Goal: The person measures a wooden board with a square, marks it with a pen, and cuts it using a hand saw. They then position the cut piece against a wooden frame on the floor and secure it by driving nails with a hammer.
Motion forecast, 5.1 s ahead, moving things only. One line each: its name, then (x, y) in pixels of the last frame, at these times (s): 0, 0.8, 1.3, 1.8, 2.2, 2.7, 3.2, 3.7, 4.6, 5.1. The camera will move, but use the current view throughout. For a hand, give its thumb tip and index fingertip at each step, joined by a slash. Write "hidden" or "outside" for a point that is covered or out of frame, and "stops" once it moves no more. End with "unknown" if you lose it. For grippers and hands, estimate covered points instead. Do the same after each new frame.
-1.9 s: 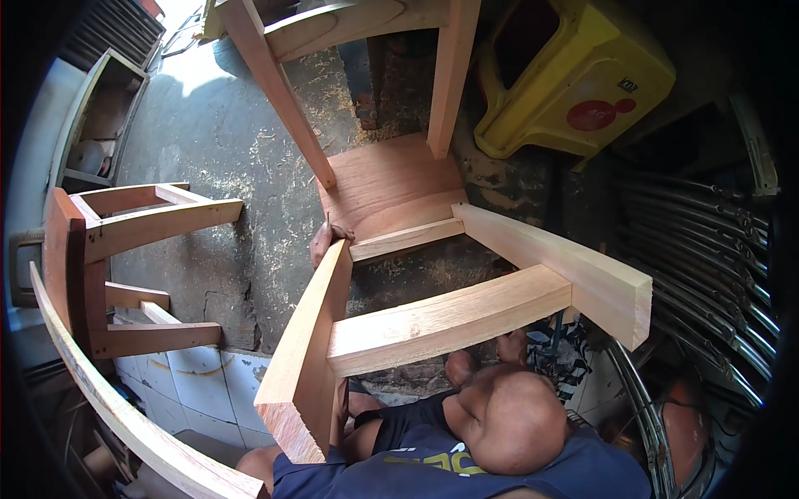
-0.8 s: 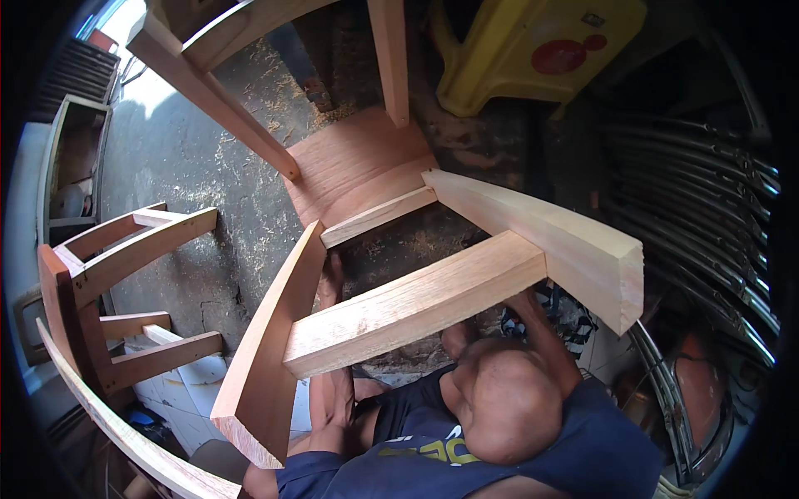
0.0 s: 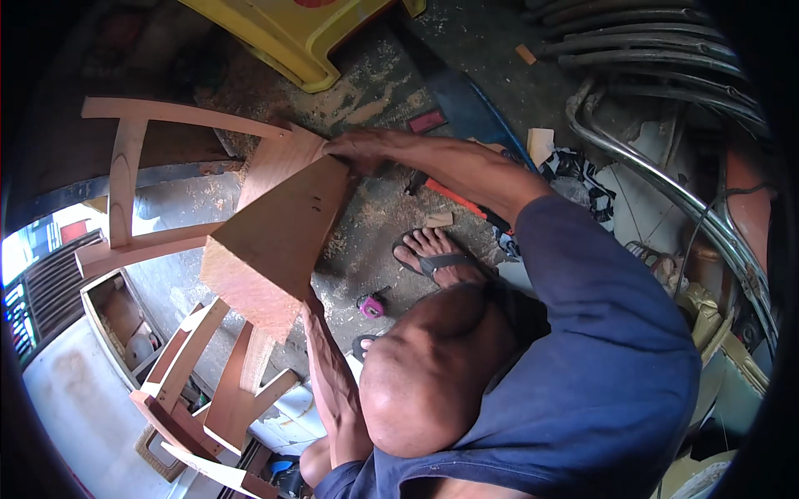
wooden stool frame with reddish seat: (262, 212) (284, 233) (266, 242) (257, 270) (237, 303) (225, 232) (219, 231) (240, 222) (264, 194) (236, 218)
short cut wooden brace: (319, 223) (320, 218) (316, 221) (309, 260) (274, 267) (221, 279) (206, 286) (260, 289) hidden hidden
claw hammer with orange handle: (449, 196) (449, 196) (449, 196) (449, 196) (449, 196) (449, 196) (417, 179) (412, 186) (398, 203) (398, 203)
metal nail: hidden hidden hidden hidden (273, 340) (283, 239) (215, 282) (219, 258) (236, 236) (232, 252)
left hand: (283, 314)/(290, 315) (285, 358)/(289, 360) (287, 354)/(289, 359) (271, 339)/(270, 348) (271, 336)/(263, 356) (280, 251)/(251, 278) (204, 309)/(205, 297) (216, 275)/(222, 269) (226, 261)/(225, 259) (226, 274)/(222, 265)
right hand: (353, 178)/(319, 158) (413, 187)/(397, 163) (361, 175)/(353, 150) (340, 225)/(329, 203) (336, 243)/(332, 232) (339, 202)/(357, 203) (442, 194)/(439, 170) (346, 157)/(346, 160) (269, 221)/(256, 214) (391, 202)/(390, 186)

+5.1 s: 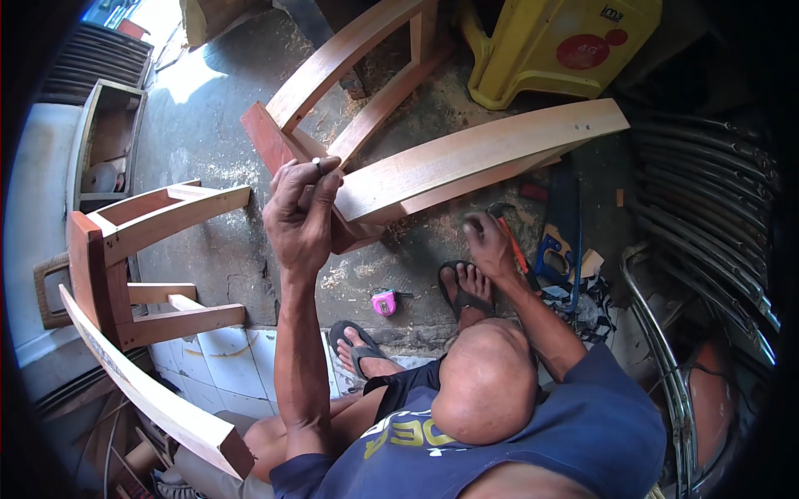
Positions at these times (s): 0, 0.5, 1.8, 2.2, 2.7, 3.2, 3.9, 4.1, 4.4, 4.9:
wooden stool frame with reddish seat: (399, 143) (389, 145) (379, 127) (371, 131) (386, 133) (352, 137) (343, 144) (337, 142) stops
claw hammer with orange handle: (511, 240) (502, 237) (348, 243) (367, 201) (519, 120) (411, 133) (400, 135) (396, 141) (382, 143) (216, 210)
metal nail: (317, 165) (341, 183) hidden (353, 197) (267, 189) stops
left hand: (331, 180)/(334, 168) (352, 188)/(352, 184) (364, 198)/(369, 193) (365, 201)/(365, 195) (393, 229)/(325, 231) (360, 186)/(264, 223) (326, 169)/(249, 214) stops
right hand: (466, 230)/(471, 218) (510, 260)/(517, 248) (476, 244)/(458, 186) (488, 227)/(480, 171) (523, 165)/(529, 153) (446, 182)/(456, 128) (446, 178)/(444, 134) (446, 178)/(442, 136) (431, 167)/(438, 136) (338, 184)/(348, 167)

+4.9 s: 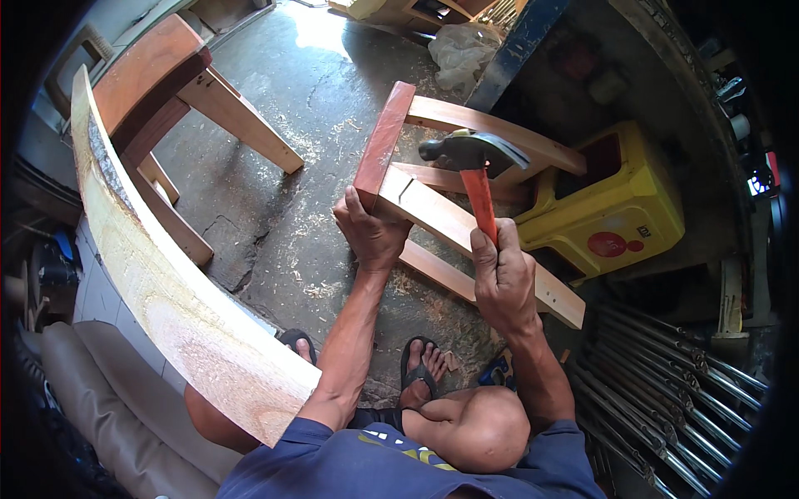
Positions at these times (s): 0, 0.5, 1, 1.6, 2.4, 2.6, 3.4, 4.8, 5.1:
wooden stool frame with reddish seat: (456, 200) (454, 196) (452, 194) (452, 194) (452, 193) (445, 197) (430, 214) (443, 197) (449, 196)
claw hammer with orange handle: (478, 196) (465, 201) (469, 196) (486, 185) (460, 202) (485, 199) (524, 256) (474, 221) (486, 206)
left hand: (409, 206)/(346, 189) (410, 210)/(347, 193) (408, 209)/(347, 191) (408, 209)/(346, 192) (412, 214)/(348, 193) (411, 213)/(345, 189) (385, 203)/(307, 188) (409, 216)/(339, 195) (412, 215)/(342, 192)
right hand: (474, 235)/(478, 229) (474, 239)/(482, 236) (482, 226)/(489, 236) (486, 220)/(489, 236) (471, 240)/(479, 240) (484, 238)/(489, 235) (520, 289)/(515, 289) (473, 260)/(480, 263) (477, 242)/(484, 243)

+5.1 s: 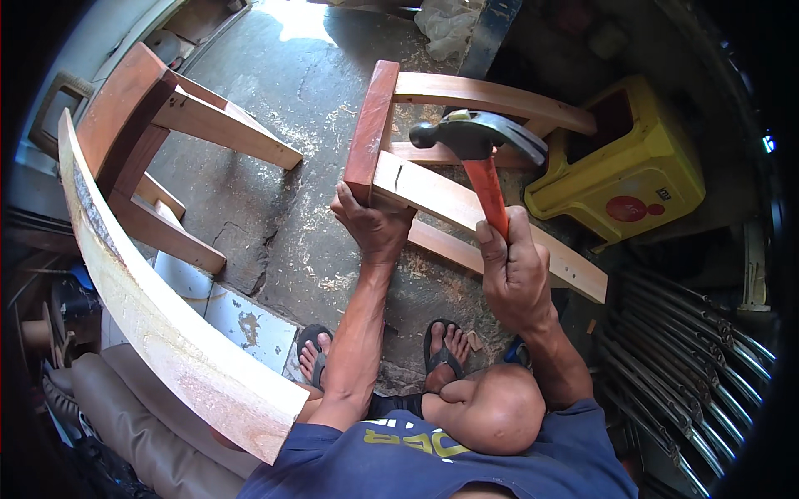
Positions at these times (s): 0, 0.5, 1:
claw hammer with orange handle: (484, 185) (449, 191) (677, 127)
right hand: (478, 226)/(488, 225) (496, 224)/(501, 220) (596, 205)/(574, 214)

